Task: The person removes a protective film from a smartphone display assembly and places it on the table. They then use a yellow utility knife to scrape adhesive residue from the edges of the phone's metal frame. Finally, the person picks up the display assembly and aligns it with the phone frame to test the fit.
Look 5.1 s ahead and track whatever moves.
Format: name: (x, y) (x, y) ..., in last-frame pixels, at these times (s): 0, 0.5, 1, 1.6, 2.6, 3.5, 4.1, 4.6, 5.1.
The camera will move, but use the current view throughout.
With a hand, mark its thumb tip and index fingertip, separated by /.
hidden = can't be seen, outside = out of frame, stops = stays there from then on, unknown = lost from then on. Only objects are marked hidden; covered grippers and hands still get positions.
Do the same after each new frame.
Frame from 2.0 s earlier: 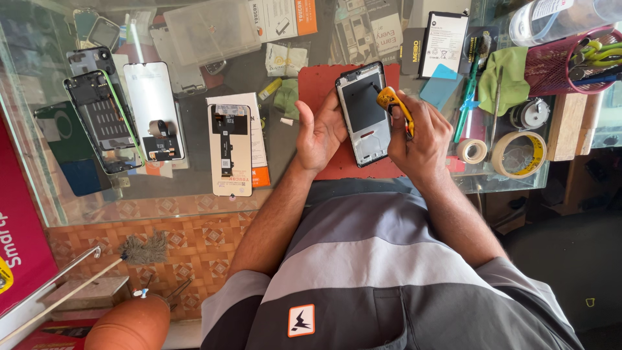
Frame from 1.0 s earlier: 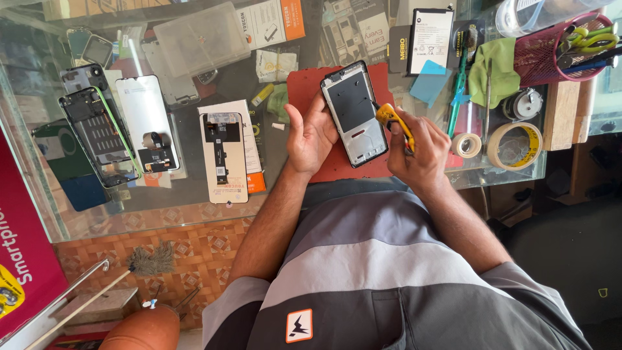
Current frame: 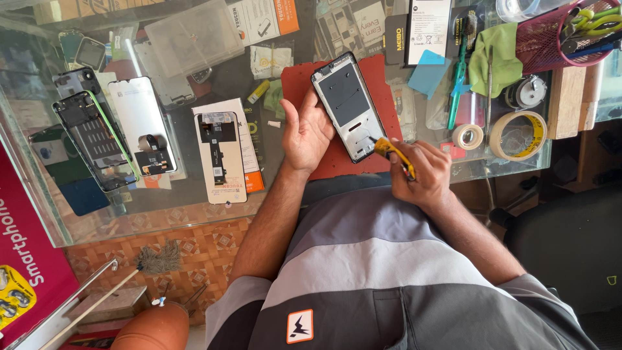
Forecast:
yellow glue tube: (396, 157) (382, 145) (478, 81) (420, 107) (279, 136) (332, 168) (334, 171) (353, 166) (474, 66)
small white glue cap: (273, 123) (273, 123) (273, 123) (273, 123) hidden (377, 175) (374, 176) hidden hidden
left hand: (279, 102)/(328, 73) (281, 104)/(330, 74) (289, 97)/(329, 72) (328, 116)/(310, 95) (292, 131)/(289, 122) (339, 139)/(322, 164) (339, 142)/(323, 168) (359, 139)/(344, 152) (330, 127)/(286, 91)
right hand: (396, 152)/(394, 142) (382, 142)/(380, 127) (479, 85)/(468, 80) (423, 110)/(422, 94) (355, 156)/(356, 137) (373, 178)/(370, 173) (372, 178)/(367, 173) (362, 166)/(372, 168) (470, 77)/(491, 71)

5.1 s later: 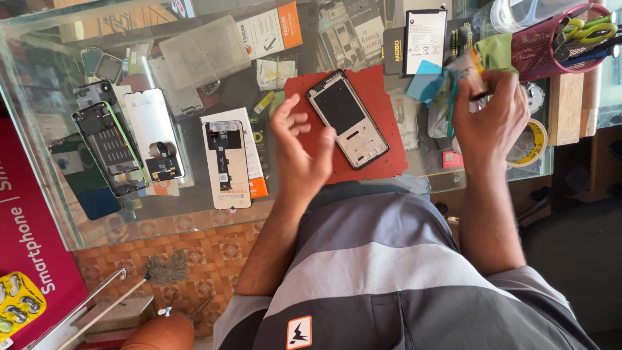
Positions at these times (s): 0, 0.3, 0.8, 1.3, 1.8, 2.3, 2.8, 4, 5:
phone metal frame: (348, 120) (348, 120) (348, 120) (348, 120) (348, 120) (348, 120) (348, 120) (356, 124) (331, 109)
yellow glue tube: (470, 74) (484, 81) (488, 85) stops
display assembly with black flex cable: (226, 164) (226, 164) (223, 157) (238, 156) (330, 144) (412, 101) (424, 105) (457, 85) (382, 145)
left hand: (332, 132)/(290, 97) (316, 135)/(292, 112) (252, 154)/(199, 143) (264, 157)/(218, 134) (349, 166)/(334, 137) (295, 118)/(290, 99) (324, 106)/(302, 87) (310, 110)/(305, 93) (336, 113)/(333, 107)
right hand: (466, 84)/(486, 78) (408, 82)/(428, 75) (372, 114)/(382, 93) (359, 135)/(364, 122) (359, 162)/(353, 141) (387, 153)/(393, 115) (470, 115)/(407, 95) (491, 98)/(438, 84) (420, 151)/(378, 141)

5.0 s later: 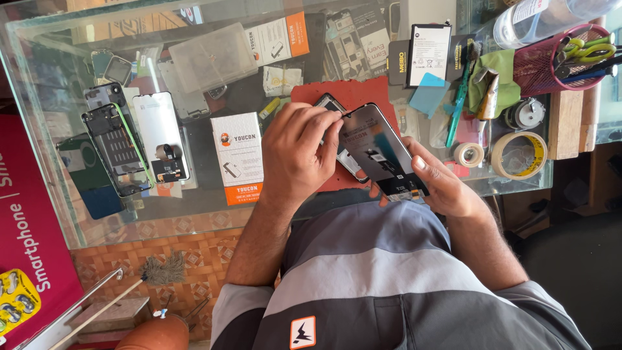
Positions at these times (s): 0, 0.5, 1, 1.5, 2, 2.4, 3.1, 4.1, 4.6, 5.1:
phone metal frame: (335, 117) (335, 117) (335, 117) (335, 117) (335, 117) (335, 117) (335, 117) (335, 117) (344, 137) (352, 132)
display assembly with black flex cable: (382, 152) (378, 156) (377, 161) (378, 158) (394, 139) (398, 131) (405, 126) (419, 128) (420, 128) (436, 114)
white and orange Youcon box: (238, 158) (238, 158) (238, 158) (238, 158) (238, 158) (257, 155) (240, 155) (247, 156) stops
left hand: (339, 120)/(336, 114) (335, 121)/(332, 119) (332, 123)/(326, 125) (302, 133)/(296, 135) (196, 97)/(200, 88) (223, 107)/(233, 106) (285, 109)/(290, 128) (298, 111)/(301, 124) (289, 105)/(303, 115) (308, 107)/(317, 96)
right hand: (420, 158)/(379, 148) (409, 165)/(376, 150) (405, 170)/(374, 157) (421, 161)/(371, 139) (444, 146)/(386, 130) (447, 137)/(392, 119) (455, 134)/(400, 115) (466, 143)/(401, 127) (444, 158)/(407, 130) (483, 131)/(416, 117)

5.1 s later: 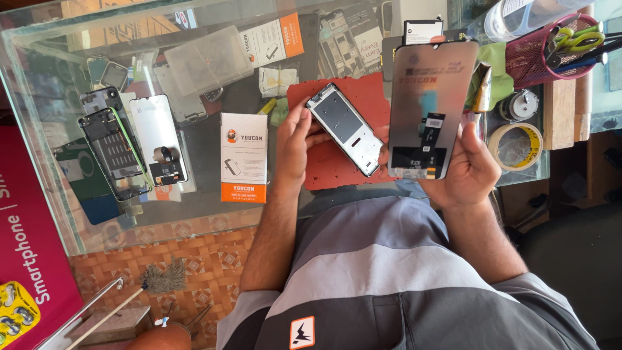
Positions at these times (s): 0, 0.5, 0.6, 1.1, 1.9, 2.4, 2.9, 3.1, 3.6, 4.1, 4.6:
phone metal frame: (346, 129) (352, 127) (352, 127) (351, 130) (343, 140) (345, 142) (356, 143) (355, 144) (359, 146) (360, 151) (364, 151)
display assembly with black flex cable: (430, 110) (447, 108) (447, 108) (433, 117) (409, 153) (396, 154) (410, 139) (407, 139) (395, 146) (393, 146) (398, 139)
left hand: (303, 108)/(312, 97) (315, 124)/(326, 93) (311, 124)/(328, 91) (308, 115)/(341, 90) (315, 166)/(329, 100) (328, 174)/(332, 100) (338, 166)/(336, 98) (332, 167)/(333, 97) (346, 172)/(340, 98) (349, 177)/(344, 103) (351, 174)/(346, 102)
right hand: (477, 126)/(410, 114) (460, 161)/(449, 103) (463, 163)/(449, 101) (436, 169)/(444, 107) (413, 201)/(421, 126) (405, 202)/(409, 128) (408, 182)/(412, 115) (410, 187)/(416, 119) (403, 197)/(407, 128) (403, 194)/(403, 127) (401, 187)/(405, 121)

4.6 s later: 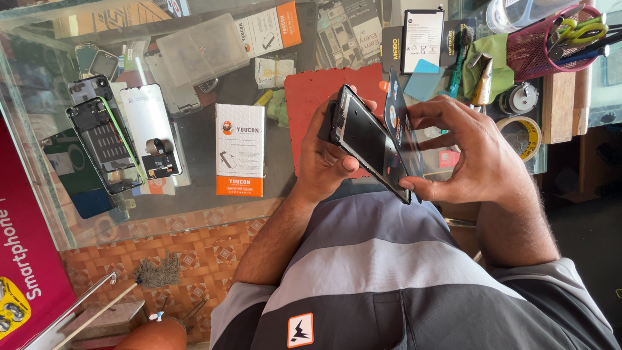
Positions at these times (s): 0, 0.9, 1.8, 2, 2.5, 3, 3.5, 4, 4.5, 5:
phone metal frame: (368, 143) (370, 143) (365, 148) (368, 140) (375, 137) (377, 136) (376, 138) (375, 136) (377, 134) (380, 133)
display assembly with black flex cable: (402, 131) (398, 134) (386, 134) (392, 131) (401, 128) (396, 127) (392, 132) (394, 130) (397, 127) (401, 127)
left hand: (354, 167)/(349, 93) (356, 163)/(352, 92) (357, 159)/(349, 93) (358, 153)/(352, 91) (368, 143)/(353, 87) (369, 143)/(356, 86) (368, 146)/(355, 86) (371, 139)/(356, 87) (367, 137)/(356, 84) (372, 129)/(360, 84)
right hand: (404, 181)/(410, 113) (400, 184)/(406, 115) (393, 188)/(398, 117) (397, 183)/(397, 114) (411, 176)/(401, 115) (408, 179)/(397, 113) (399, 189)/(394, 118) (405, 181)/(395, 115) (412, 177)/(400, 113) (416, 173)/(399, 115)

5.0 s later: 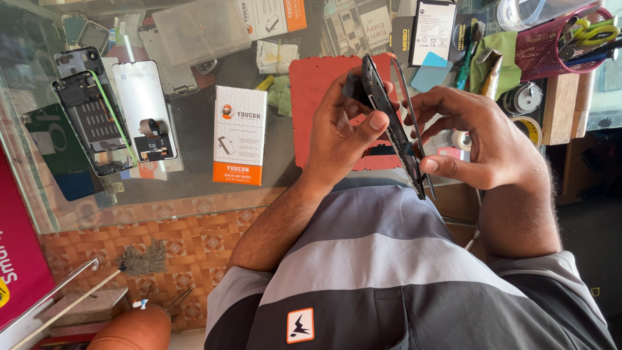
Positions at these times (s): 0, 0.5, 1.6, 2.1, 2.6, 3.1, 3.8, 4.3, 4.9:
left hand: (384, 120)/(372, 73) (376, 126)/(368, 73) (379, 112)/(373, 75) (376, 112)/(372, 71) (377, 121)/(370, 74) (380, 127)/(369, 74) (379, 123)/(372, 76) (384, 119)/(371, 69) (392, 107)/(380, 65)
right hand: (426, 167)/(411, 107) (418, 175)/(416, 106) (423, 165)/(410, 106) (417, 168)/(406, 106) (413, 174)/(406, 107) (412, 173)/(407, 104) (421, 167)/(411, 101) (428, 159)/(412, 104) (433, 156)/(410, 102)

